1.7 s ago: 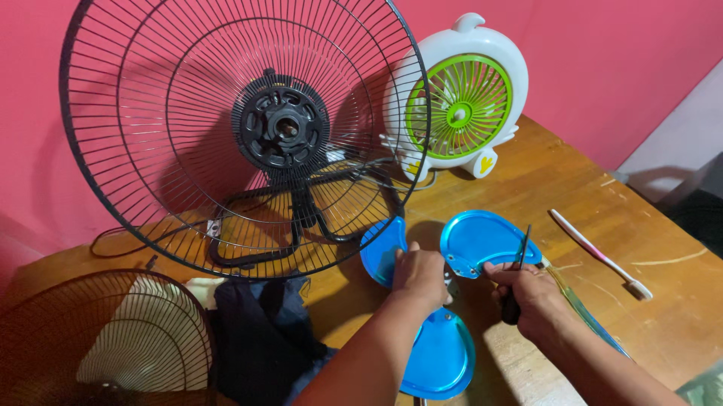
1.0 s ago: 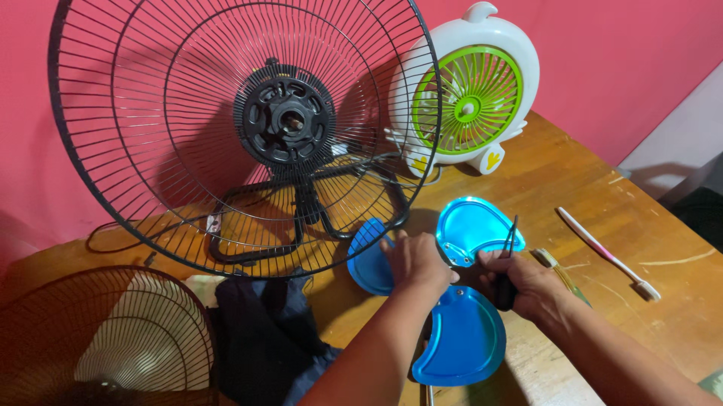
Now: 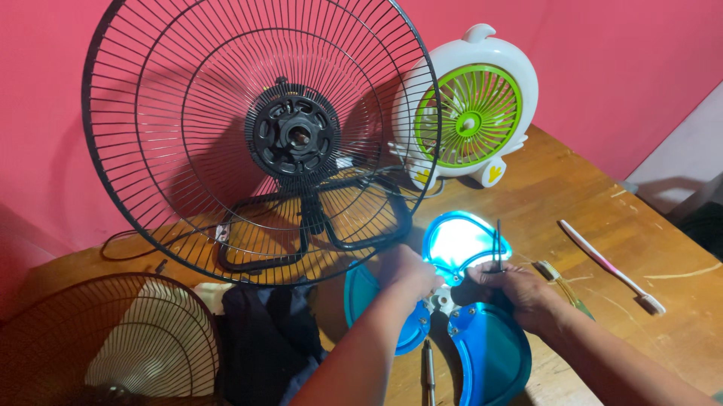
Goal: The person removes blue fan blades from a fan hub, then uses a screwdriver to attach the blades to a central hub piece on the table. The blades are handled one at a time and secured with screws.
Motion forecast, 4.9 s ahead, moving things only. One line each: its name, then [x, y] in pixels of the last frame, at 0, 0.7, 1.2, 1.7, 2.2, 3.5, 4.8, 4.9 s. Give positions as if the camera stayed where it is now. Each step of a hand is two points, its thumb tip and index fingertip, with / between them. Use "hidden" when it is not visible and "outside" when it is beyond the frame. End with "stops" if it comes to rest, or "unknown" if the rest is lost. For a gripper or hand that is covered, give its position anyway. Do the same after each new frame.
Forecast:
black-handled screwdriver: [498, 262] [585, 294] [537, 302] [532, 301] [541, 270] [571, 289] [470, 270] [467, 271]
left hand: [441, 281]/[422, 275] [433, 289]/[419, 285] [434, 288]/[420, 284] [437, 289]/[425, 291] [440, 289]/[428, 292] [439, 290]/[421, 287] stops
right hand: [474, 273]/[472, 271] [558, 315]/[567, 313] [531, 320]/[534, 314] [528, 316]/[535, 311] [517, 285]/[523, 277] [554, 315]/[553, 307] [456, 297]/[457, 289] [456, 297]/[457, 288]

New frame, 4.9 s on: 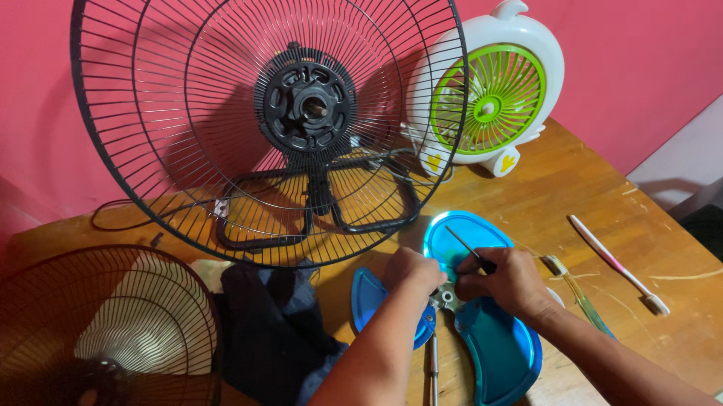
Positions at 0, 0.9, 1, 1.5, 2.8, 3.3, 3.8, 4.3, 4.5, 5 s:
blue three-blade fan propeller: [446, 297] [444, 296] [445, 296] [444, 297] [447, 284] [448, 285] [449, 282] [446, 280] stops
black-handled screwdriver: [477, 257] [476, 256] [474, 254] [469, 256] [472, 243] [515, 243] [505, 249] [463, 246] [460, 242] [464, 235]
left hand: [443, 274]/[421, 270] [442, 275]/[420, 271] [441, 275]/[420, 272] [431, 265]/[420, 267] [429, 247]/[421, 248] [432, 250]/[423, 250] [431, 249]/[423, 252] [428, 245]/[422, 250] stops
right hand: [463, 282]/[464, 273] [465, 277]/[466, 273] [467, 277]/[469, 271] [469, 277]/[470, 277] [462, 265]/[469, 262] [514, 260]/[512, 239] [502, 265]/[503, 250] [456, 264]/[458, 258] [457, 262]/[462, 250] [456, 258]/[467, 243]

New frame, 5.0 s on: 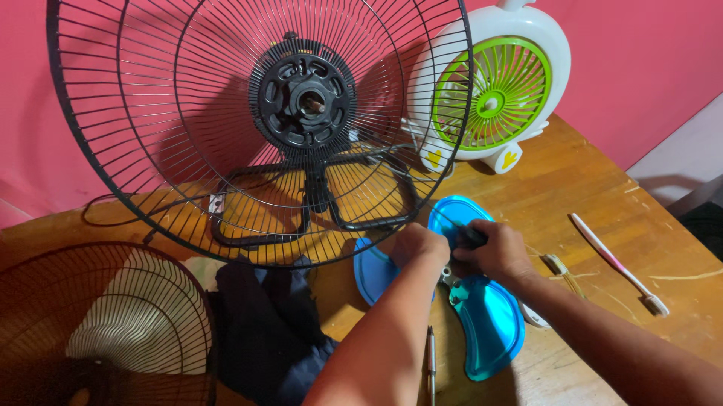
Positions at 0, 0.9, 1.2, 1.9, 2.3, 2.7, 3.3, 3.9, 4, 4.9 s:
black-handled screwdriver: [465, 231] [490, 210] [481, 214] [478, 214] [480, 222] [514, 221] [488, 232] [485, 221] stops
left hand: [432, 239]/[425, 241] [453, 244]/[439, 249] [449, 244]/[435, 247] [450, 245]/[436, 239] [450, 245]/[436, 241] [450, 246]/[437, 242] [447, 245]/[436, 241] stops
right hand: [458, 254]/[469, 239] [464, 243]/[479, 229] [460, 247]/[473, 231] [460, 244]/[473, 229] [464, 248]/[480, 241] [505, 242]/[524, 230] [476, 257]/[486, 246] [465, 251]/[471, 245] [465, 253]/[474, 252] [467, 255]/[483, 252]

